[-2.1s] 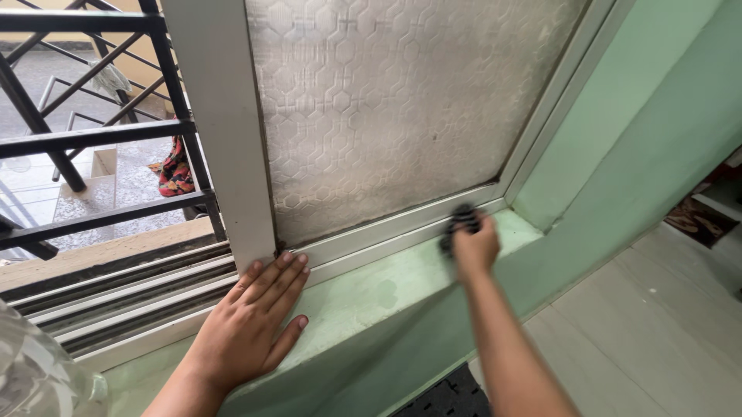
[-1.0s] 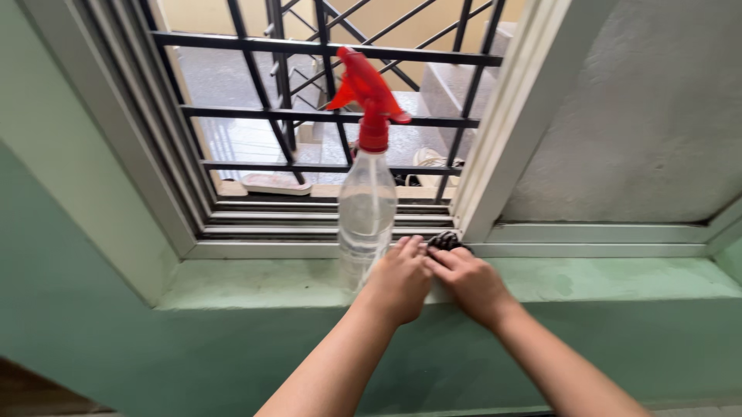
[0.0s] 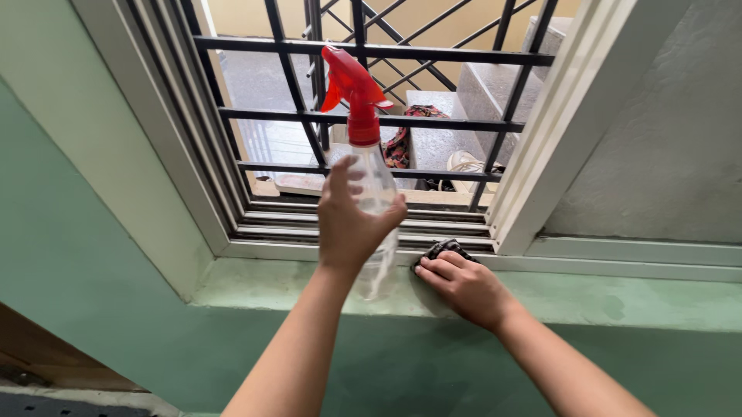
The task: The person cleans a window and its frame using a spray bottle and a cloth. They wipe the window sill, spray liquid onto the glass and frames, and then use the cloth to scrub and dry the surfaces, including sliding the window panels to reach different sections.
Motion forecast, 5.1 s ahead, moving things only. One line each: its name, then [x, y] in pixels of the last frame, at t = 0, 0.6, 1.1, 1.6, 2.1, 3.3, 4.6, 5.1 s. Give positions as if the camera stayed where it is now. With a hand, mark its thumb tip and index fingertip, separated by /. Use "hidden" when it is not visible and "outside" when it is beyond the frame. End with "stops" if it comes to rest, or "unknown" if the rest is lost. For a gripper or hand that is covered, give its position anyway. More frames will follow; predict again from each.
black and white checkered cloth: [444, 256] [339, 247] [305, 257] [305, 257] [305, 257] [309, 268] [236, 260] [254, 256]
clear spray bottle with red trigger: [368, 185] [323, 137] [345, 137] [430, 176] [435, 181] [331, 231] [291, 302] [336, 292]
left hand: [401, 198]/[355, 158] [347, 157]/[303, 93] [378, 152]/[327, 93] [458, 191]/[407, 130] [444, 220]/[417, 143] [288, 250]/[286, 236] [229, 260]/[228, 255] [232, 259]/[229, 254]
right hand: [440, 284]/[419, 268] [315, 273]/[309, 269] [379, 224]/[409, 162] [424, 232]/[447, 122] [422, 248]/[448, 134] [306, 230]/[300, 220] [256, 293]/[242, 242] [310, 269]/[308, 211]

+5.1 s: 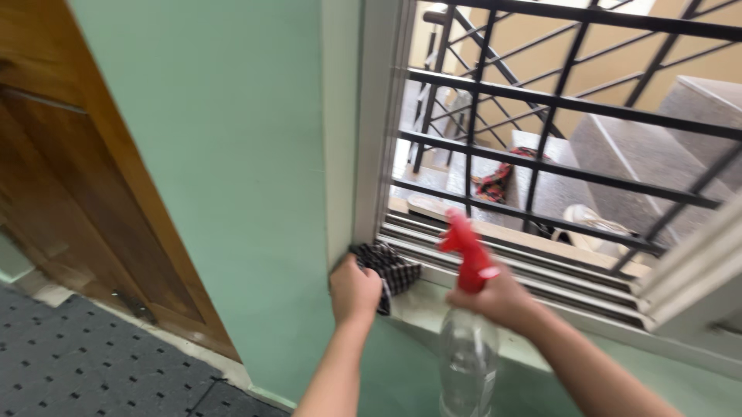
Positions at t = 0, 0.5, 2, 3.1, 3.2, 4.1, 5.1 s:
black and white checkered cloth: [385, 272] [374, 276] [376, 185] [366, 243] [367, 246] [372, 193] [433, 267]
clear spray bottle with red trigger: [470, 330] outside hidden hidden hidden hidden [731, 360]
left hand: [363, 269]/[358, 264] [356, 272]/[345, 270] [327, 218]/[268, 187] [332, 241]/[277, 221] [333, 243]/[277, 221] [331, 244]/[281, 225] [355, 255]/[341, 228]
right hand: [449, 301]/[449, 243] outside [367, 223]/[357, 202] [367, 270]/[359, 252] [366, 279]/[356, 265] [375, 235]/[361, 210] [450, 304]/[439, 298]

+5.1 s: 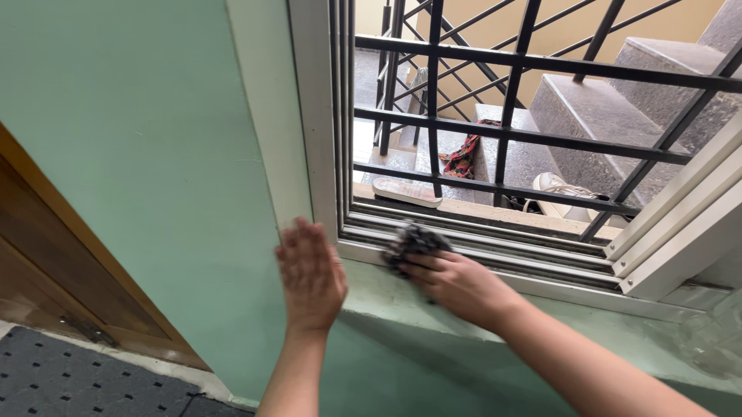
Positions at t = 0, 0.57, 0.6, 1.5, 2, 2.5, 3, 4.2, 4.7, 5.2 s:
black and white checkered cloth: [415, 249] [419, 250] [431, 253] [378, 234] [573, 273] [453, 250] [583, 270] [592, 285] [386, 254] [551, 299]
left hand: [330, 249]/[309, 222] [363, 260]/[341, 218] [363, 260]/[341, 218] [358, 258]/[339, 216] [363, 262]/[341, 218] [367, 262]/[343, 218] [364, 263]/[342, 219] [362, 263]/[343, 219] [357, 268]/[338, 225] [353, 256]/[328, 204]
right hand: [436, 285]/[424, 280] [440, 286]/[421, 277] [454, 289]/[433, 280] [361, 260]/[354, 243] [572, 295]/[567, 279] [441, 269]/[431, 254] [572, 290]/[565, 277] [567, 302]/[555, 293] [373, 278]/[359, 273] [530, 324]/[540, 304]

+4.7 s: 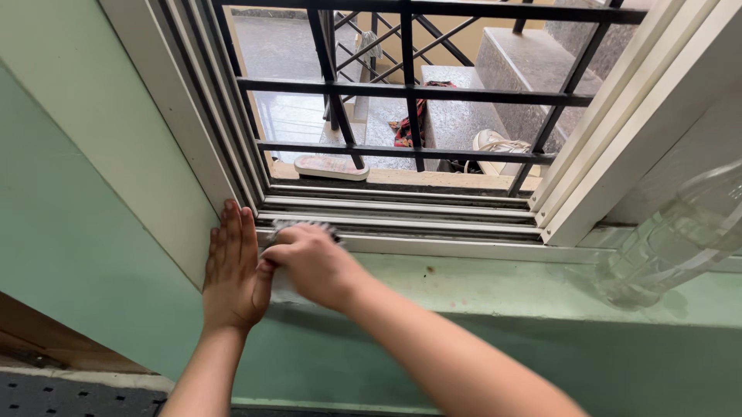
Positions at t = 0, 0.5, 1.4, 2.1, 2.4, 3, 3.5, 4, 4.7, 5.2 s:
black and white checkered cloth: [301, 235] [478, 267] [259, 326] [519, 276] [384, 270] [542, 272] [472, 274] [469, 267] [624, 264] [728, 263]
clear spray bottle with red trigger: [681, 237] [681, 237] [681, 237] [681, 237] [681, 237] [681, 237] [681, 237] outside [683, 178] [686, 189]
left hand: [263, 254]/[240, 207] [244, 242]/[212, 182] [227, 216]/[193, 157] [332, 233]/[294, 193] [369, 240]/[345, 197] [362, 240]/[343, 199] [401, 243]/[384, 194] [720, 246]/[657, 179] [628, 236]/[577, 171] [658, 239]/[604, 177]
right hand: [288, 263]/[270, 259] [457, 294]/[468, 273] [266, 340]/[248, 345] [520, 305]/[512, 284] [380, 301]/[369, 283] [545, 299]/[534, 279] [481, 303]/[472, 285] [472, 297]/[463, 277] [624, 284]/[616, 269] [728, 275]/[721, 263]

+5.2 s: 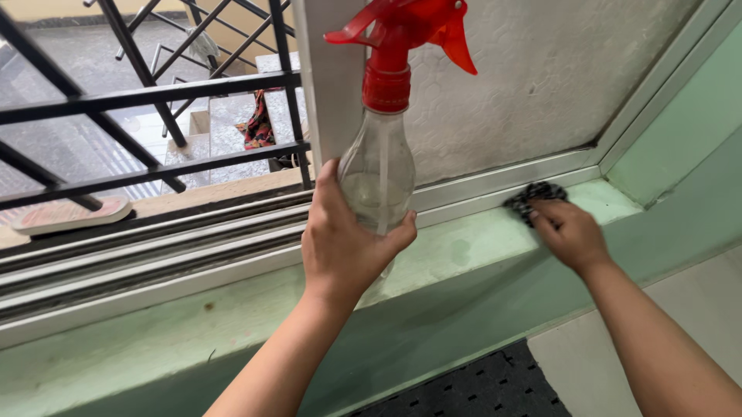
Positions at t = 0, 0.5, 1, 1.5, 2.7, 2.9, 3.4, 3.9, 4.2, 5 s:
black and white checkered cloth: [534, 202] [604, 183] [556, 224] outside hidden hidden hidden hidden hidden outside
clear spray bottle with red trigger: [381, 162] [374, 151] [363, 149] stops
left hand: [408, 216]/[332, 159] [408, 215]/[335, 163] [309, 190]/[265, 155] [115, 117]/[69, 54] unknown
right hand: [535, 214]/[531, 202] [595, 190]/[596, 185] [567, 215]/[562, 210] [113, 80]/[64, 23] [239, 160]/[238, 154] [247, 118]/[250, 105] unknown

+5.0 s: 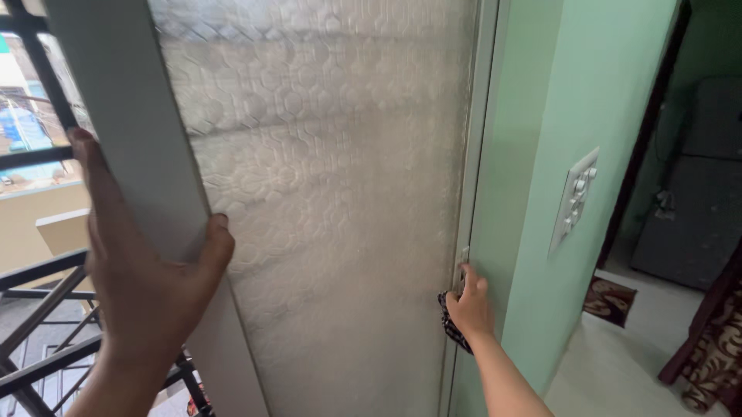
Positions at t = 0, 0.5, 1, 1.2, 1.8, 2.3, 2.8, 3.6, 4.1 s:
black and white checkered cloth: [453, 320] [483, 345] [459, 356] [446, 364] [401, 399] outside outside outside [352, 397]
patterned frosted glass sliding window panel: [336, 208] [367, 245] [324, 261] [295, 279] [172, 371] outside outside outside [43, 358]
left hand: [217, 226]/[80, 141] [248, 248]/[213, 280] [176, 261]/[108, 231] [110, 276]/[102, 210] outside outside outside outside outside
right hand: [453, 291]/[467, 267] [481, 317]/[486, 300] [456, 328]/[459, 311] [446, 334]/[449, 320] [402, 369]/[407, 359] [376, 389]/[380, 379] [337, 416]/[341, 408] outside/[334, 409] [350, 358]/[364, 339]

